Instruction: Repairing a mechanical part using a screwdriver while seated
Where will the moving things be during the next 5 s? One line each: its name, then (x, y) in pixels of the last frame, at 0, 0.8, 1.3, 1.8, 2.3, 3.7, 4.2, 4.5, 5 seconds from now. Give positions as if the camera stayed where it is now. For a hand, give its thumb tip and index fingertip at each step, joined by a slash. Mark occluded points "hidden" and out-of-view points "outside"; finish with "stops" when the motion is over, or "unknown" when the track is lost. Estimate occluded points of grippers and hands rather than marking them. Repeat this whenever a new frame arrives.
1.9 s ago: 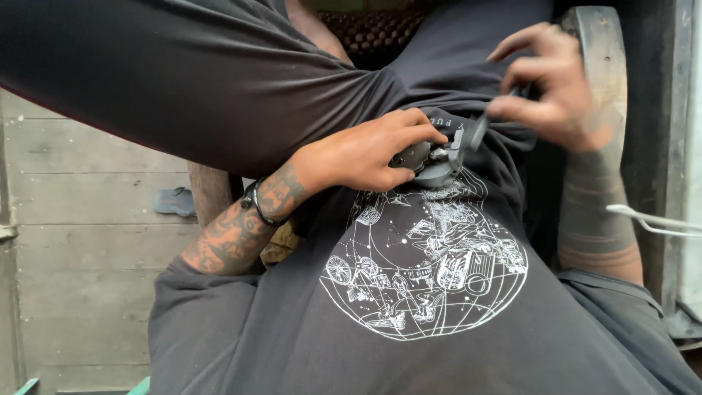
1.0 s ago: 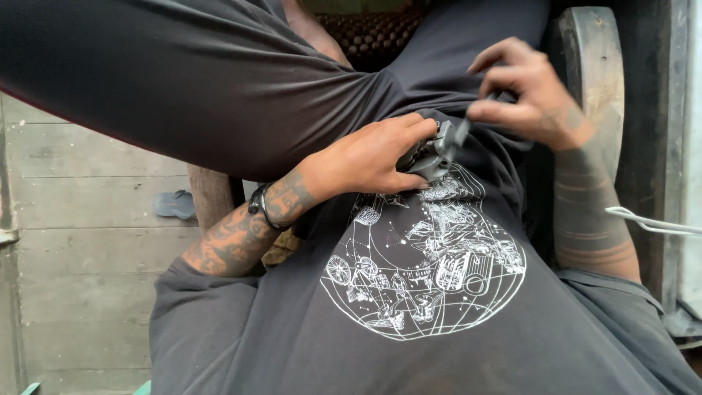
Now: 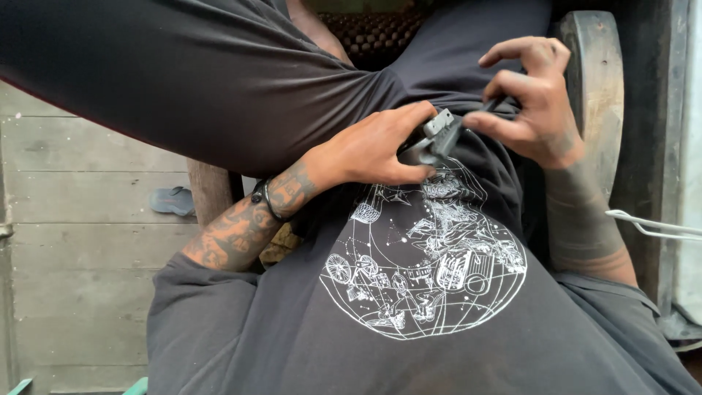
small black cleaning brush: (483, 111) (494, 84) (503, 84) (496, 91) (499, 99) (500, 98) (523, 80) (521, 82) (502, 94)
left hand: (431, 170)/(433, 129) (434, 164)/(427, 129) (434, 159)/(430, 126) (442, 159)/(434, 118) (447, 159)/(433, 115) (446, 157)/(431, 118) (448, 158)/(431, 118) (448, 159)/(431, 120) (449, 156)/(436, 115)
right hand: (466, 120)/(489, 105) (474, 83)/(505, 83) (479, 84)/(515, 82) (470, 94)/(501, 88) (469, 109)/(514, 96) (476, 106)/(513, 92) (488, 83)/(540, 73) (486, 84)/(536, 76) (473, 101)/(509, 92)

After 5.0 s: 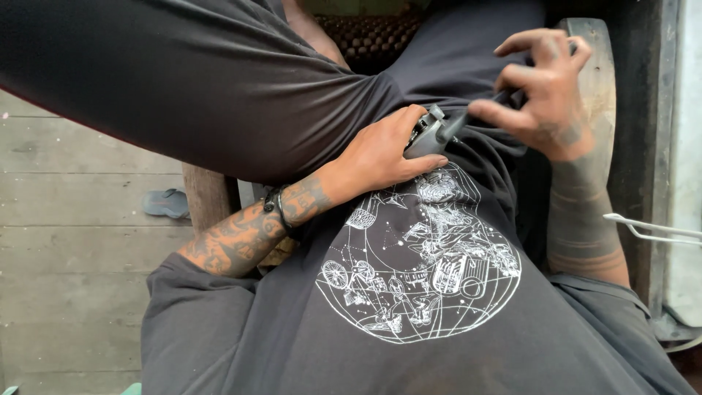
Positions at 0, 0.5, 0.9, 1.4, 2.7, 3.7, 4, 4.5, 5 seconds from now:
grey metal mechanical part: (426, 134) (428, 134) (426, 136) (428, 135) (427, 135) (422, 124) (416, 120) (425, 135) (419, 124)
small black cleaning brush: (496, 100) (506, 95) (490, 106) (509, 83) (481, 110) (465, 102) (459, 99) (486, 113) (472, 100)
left hand: (445, 161)/(431, 120) (444, 161)/(429, 120) (445, 163)/(432, 120) (444, 161)/(431, 120) (445, 162)/(432, 120) (434, 151)/(422, 116) (429, 141)/(415, 113) (434, 162)/(427, 129) (435, 148)/(421, 115)
right hand: (467, 107)/(503, 98) (478, 102)/(514, 92) (468, 116)/(493, 104) (483, 87)/(516, 83) (461, 123)/(482, 106) (449, 106)/(463, 100) (442, 102)/(459, 99) (465, 121)/(492, 128) (450, 103)/(477, 105)

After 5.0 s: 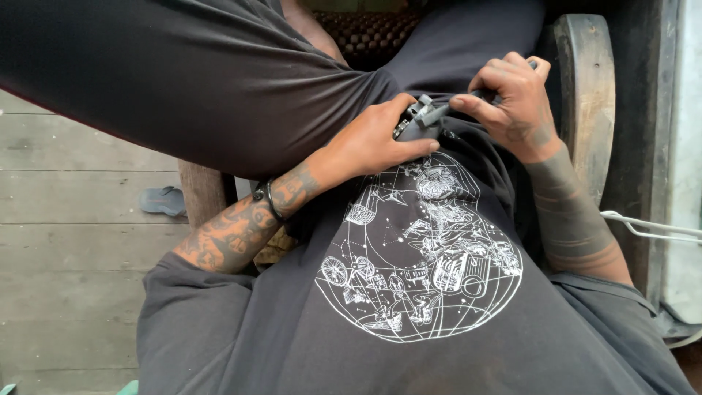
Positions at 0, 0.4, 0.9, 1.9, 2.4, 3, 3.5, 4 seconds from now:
small black cleaning brush: (472, 97) (462, 96) (488, 109) (493, 99) (494, 108) (497, 88) (495, 97) (492, 99)
left hand: (434, 145)/(420, 111) (428, 136)/(418, 111) (438, 156)/(427, 122) (443, 153)/(421, 121) (443, 161)/(421, 122) (439, 143)/(413, 118) (438, 153)/(422, 116) (440, 154)/(418, 120)
right hand: (450, 99)/(476, 101) (446, 99)/(466, 103) (466, 115)/(508, 124) (462, 98)/(519, 101) (464, 109)/(513, 110) (461, 94)/(516, 86) (467, 100)/(510, 96) (462, 98)/(504, 95)

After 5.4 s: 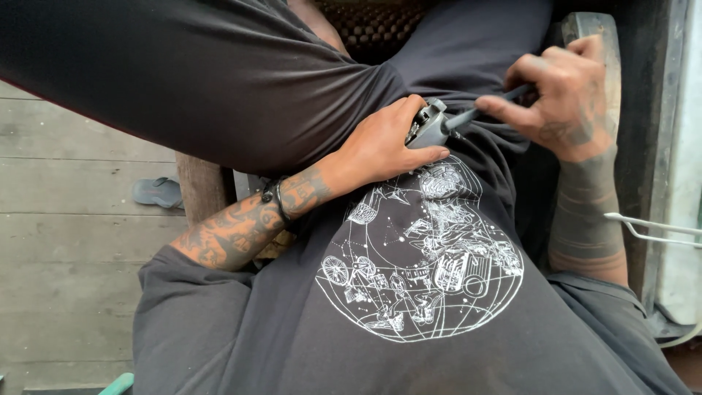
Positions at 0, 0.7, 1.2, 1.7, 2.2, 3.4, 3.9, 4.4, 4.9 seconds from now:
small black cleaning brush: (501, 99) (508, 104) (496, 95) (516, 86) (515, 87) (498, 97) stops
right hand: (474, 103)/(511, 86) (480, 104)/(527, 95) (471, 102)/(512, 87) (486, 94)/(535, 78) (485, 96)/(533, 82) (473, 106)/(502, 94) (471, 107)/(511, 94) stops

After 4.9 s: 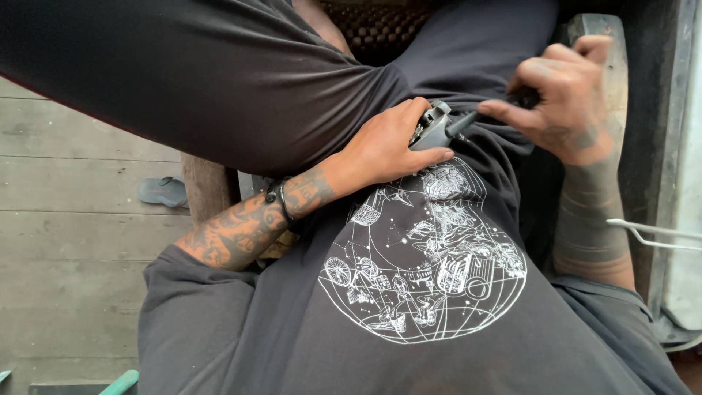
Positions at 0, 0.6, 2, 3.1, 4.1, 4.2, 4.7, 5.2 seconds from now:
small black cleaning brush: (505, 103) (506, 95) (518, 77) (509, 83) (508, 82) (489, 98) (509, 79) (496, 91)
left hand: (451, 155)/(431, 121) (442, 151)/(430, 121) (435, 155)/(434, 123) (450, 155)/(443, 124) stops
right hand: (476, 108)/(517, 97) (480, 99)/(518, 90) (494, 74)/(529, 76) (489, 73)/(512, 86) (483, 87)/(504, 86) (472, 101)/(487, 102) (485, 81)/(510, 81) (477, 94)/(497, 92)

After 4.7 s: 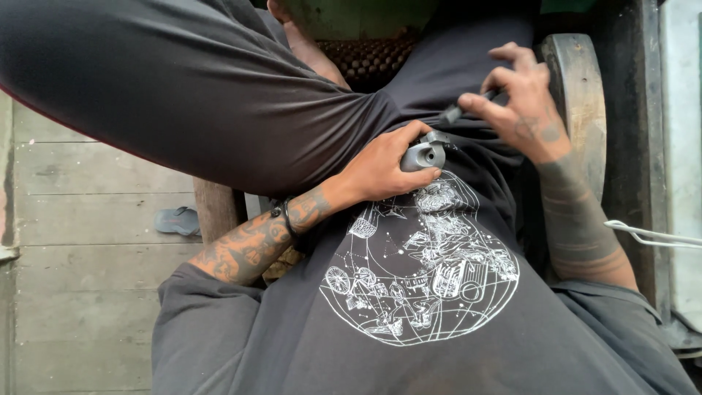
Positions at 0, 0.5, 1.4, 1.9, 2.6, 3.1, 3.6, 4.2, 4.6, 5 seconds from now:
small black cleaning brush: (485, 98) (475, 109) (481, 105) (494, 95) (475, 110) (487, 97) (474, 106) stops
right hand: (463, 100)/(487, 99) (458, 112)/(477, 110) (462, 107)/(483, 102) (476, 97)/(489, 98) (454, 118)/(470, 111) (467, 103)/(488, 99) (452, 112)/(472, 110) (454, 113)/(472, 109) (458, 109)/(482, 102) (457, 110)/(476, 103)

